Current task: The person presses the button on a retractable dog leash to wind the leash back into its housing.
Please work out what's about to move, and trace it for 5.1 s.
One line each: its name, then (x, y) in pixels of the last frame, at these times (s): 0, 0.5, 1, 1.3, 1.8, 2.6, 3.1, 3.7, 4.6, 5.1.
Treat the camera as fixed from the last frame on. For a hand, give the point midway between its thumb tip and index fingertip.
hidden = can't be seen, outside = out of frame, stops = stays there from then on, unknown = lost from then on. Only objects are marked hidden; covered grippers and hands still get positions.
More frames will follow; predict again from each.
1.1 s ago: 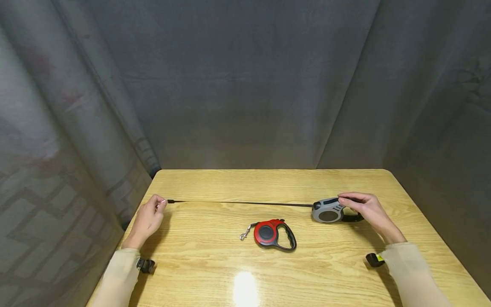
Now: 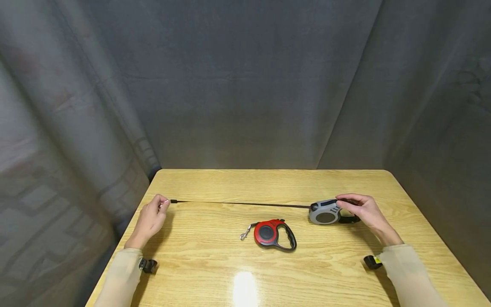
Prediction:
gray retractable dog leash: (328, 212) (326, 212) (324, 212) (323, 212) (322, 212) (320, 212) (319, 212) (316, 211) stops
left hand: (167, 204) (168, 204) (169, 204) (170, 205) (171, 205) (173, 205) (174, 205) (176, 205) stops
right hand: (342, 203) (342, 202) (339, 201) (339, 201) (339, 201) (336, 201) (336, 202) (332, 201) stops

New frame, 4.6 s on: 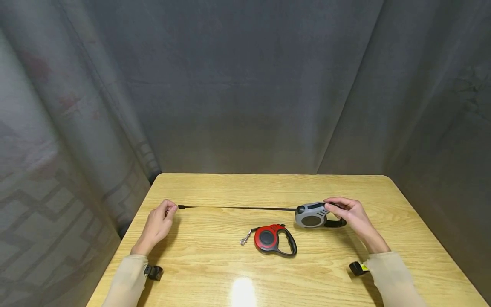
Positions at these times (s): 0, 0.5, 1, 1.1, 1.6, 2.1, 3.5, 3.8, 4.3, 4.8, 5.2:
gray retractable dog leash: (314, 216) (312, 216) (311, 217) (310, 217) (308, 217) (306, 217) (300, 219) (299, 220) (297, 221) (295, 221) (292, 222)
left hand: (176, 209) (179, 209) (182, 208) (183, 208) (187, 210) (189, 211) (193, 213) (195, 213) (196, 214) (198, 214) (200, 215)
right hand: (330, 206) (329, 207) (327, 208) (326, 208) (325, 208) (321, 207) (316, 210) (314, 211) (312, 212) (310, 212) (306, 213)

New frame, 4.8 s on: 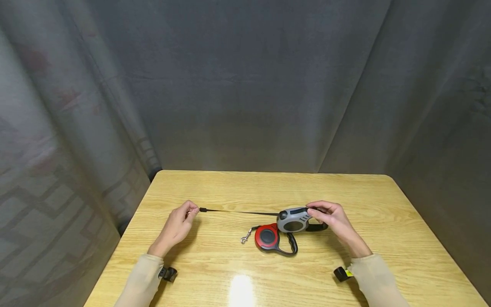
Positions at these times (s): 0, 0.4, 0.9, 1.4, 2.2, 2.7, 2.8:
left hand: (199, 212) (201, 213) (202, 213) (204, 213) (208, 214) (213, 214) unknown

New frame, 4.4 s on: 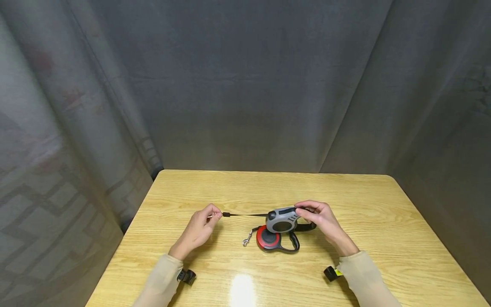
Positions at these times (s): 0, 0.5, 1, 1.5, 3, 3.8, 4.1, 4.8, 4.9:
left hand: (222, 217) (226, 220) (229, 222) (233, 225) (243, 228) (249, 228) (252, 228) (256, 229) (256, 230)

